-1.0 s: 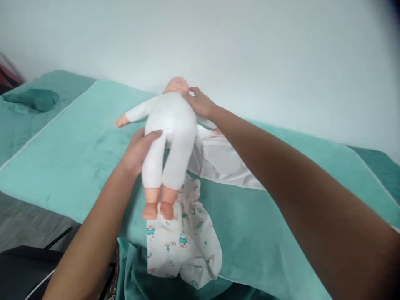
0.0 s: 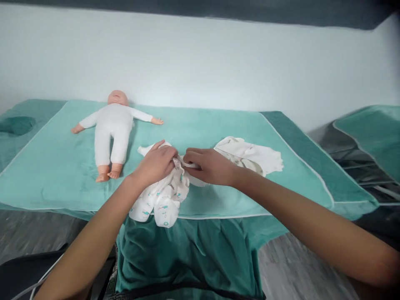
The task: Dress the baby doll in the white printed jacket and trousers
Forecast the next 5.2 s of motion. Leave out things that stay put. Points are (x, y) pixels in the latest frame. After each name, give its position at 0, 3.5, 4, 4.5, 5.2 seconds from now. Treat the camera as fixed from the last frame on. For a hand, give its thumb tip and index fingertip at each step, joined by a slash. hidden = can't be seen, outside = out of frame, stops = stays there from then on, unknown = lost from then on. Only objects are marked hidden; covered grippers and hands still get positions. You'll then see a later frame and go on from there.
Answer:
white printed baby jacket: (191, 169) (224, 205) (161, 185) hidden (223, 237)
white printed baby trousers: (250, 157) (250, 157) (249, 156) (267, 169) (267, 169)
white garment with teal cartoon print: (161, 193) hidden outside stops
left hand: (171, 159)/(178, 158) (187, 155)/(193, 152) (136, 160)/(133, 159) (157, 149)/(148, 142) (185, 181)/(190, 149)
right hand: (185, 168)/(188, 168) (217, 207)/(207, 205) (244, 161)/(236, 158) unknown

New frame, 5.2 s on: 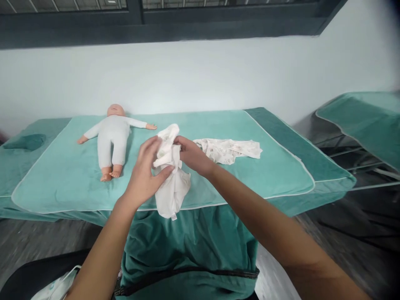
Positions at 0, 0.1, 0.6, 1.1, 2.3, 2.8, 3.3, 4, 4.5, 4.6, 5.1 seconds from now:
white printed baby jacket: (171, 173) (171, 180) (160, 187) (165, 184) (177, 159) (176, 153) (175, 145) (173, 144) (178, 147) (179, 146) (177, 149)
white printed baby trousers: (227, 150) (227, 150) (239, 148) (244, 154) stops
left hand: (169, 166)/(169, 141) (166, 166)/(164, 143) (139, 174)/(146, 164) (154, 163)/(155, 163) (145, 144)/(141, 140) (167, 143)/(166, 138) (168, 136)/(166, 131) (163, 160)/(161, 165) (142, 150)/(143, 147) (142, 150)/(143, 147) (153, 154)/(153, 154)
right hand: (167, 156)/(162, 148) (167, 157)/(161, 148) (218, 152)/(214, 148) (197, 169)/(194, 159) (215, 136)/(210, 132) (181, 139)/(180, 136) (182, 134)/(184, 129) (190, 162)/(186, 155) (211, 140)/(212, 142) (215, 137)/(216, 138) (176, 139)/(177, 133)

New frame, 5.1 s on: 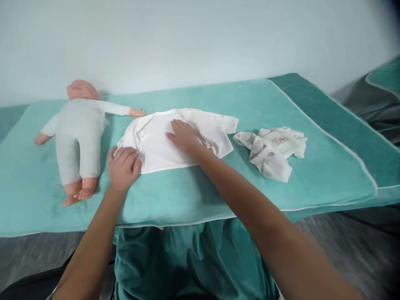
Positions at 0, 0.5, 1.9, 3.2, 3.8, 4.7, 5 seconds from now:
baby doll with white cloth body: (79, 124) (79, 124) (165, 130) (179, 132) (184, 129) (179, 135) (179, 134)
white printed baby jacket: (175, 140) (175, 140) (175, 140) (158, 151) (155, 152) (146, 150) (144, 148)
left hand: (138, 158)/(139, 157) (118, 155)/(121, 158) unknown
right hand: (171, 132)/(172, 122) (168, 149)/(170, 136) (150, 94)/(160, 86) (127, 119)/(133, 121) (139, 126)/(146, 125) (198, 111)/(201, 112) (196, 112)/(196, 111)

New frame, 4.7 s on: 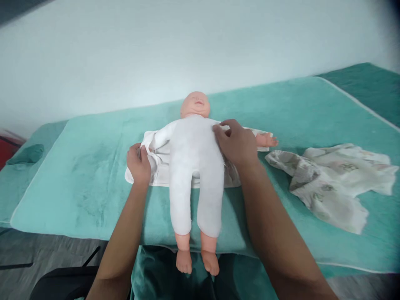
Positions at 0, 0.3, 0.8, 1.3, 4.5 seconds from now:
baby doll with white cloth body: (196, 152) (195, 150) (185, 152) stops
white printed baby jacket: (161, 163) (160, 162) (218, 167) (216, 164) (213, 163)
left hand: (143, 147)/(142, 145) (145, 143)/(145, 143) (171, 127)/(173, 130) (140, 172)/(137, 158) (170, 140)/(172, 132)
right hand: (218, 126)/(222, 126) (215, 127)/(216, 124) (203, 142)/(203, 125) stops

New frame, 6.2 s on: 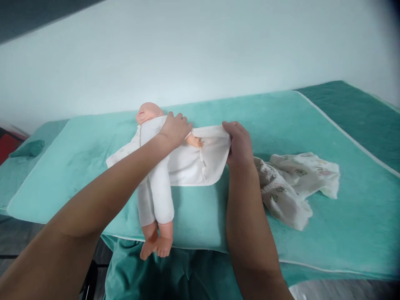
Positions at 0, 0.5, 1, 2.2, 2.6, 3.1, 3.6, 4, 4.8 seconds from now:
white printed baby jacket: (191, 160) (187, 159) (165, 143) (148, 151) stops
right hand: (221, 123)/(230, 133) (198, 142)/(199, 123) (172, 162)/(167, 144) (185, 140)/(187, 143) (182, 142)/(184, 142) (181, 165)/(184, 156) (192, 195)/(190, 183) (184, 171)/(192, 161) (174, 158)/(181, 152)

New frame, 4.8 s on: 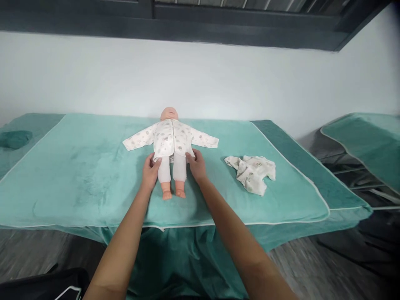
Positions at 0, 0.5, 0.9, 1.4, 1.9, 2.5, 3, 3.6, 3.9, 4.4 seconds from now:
white printed baby trousers: (252, 172) (252, 172) (254, 168) (198, 188) (124, 259) (132, 231) (156, 229) (176, 213) (162, 210) (167, 210)
left hand: (161, 159)/(155, 153) (156, 161)/(152, 158) (152, 168)/(152, 164) (180, 182)/(177, 160) unknown
right hand: (188, 153)/(190, 151) (203, 185)/(201, 176) (251, 184)/(246, 181) (190, 166)/(191, 163) unknown

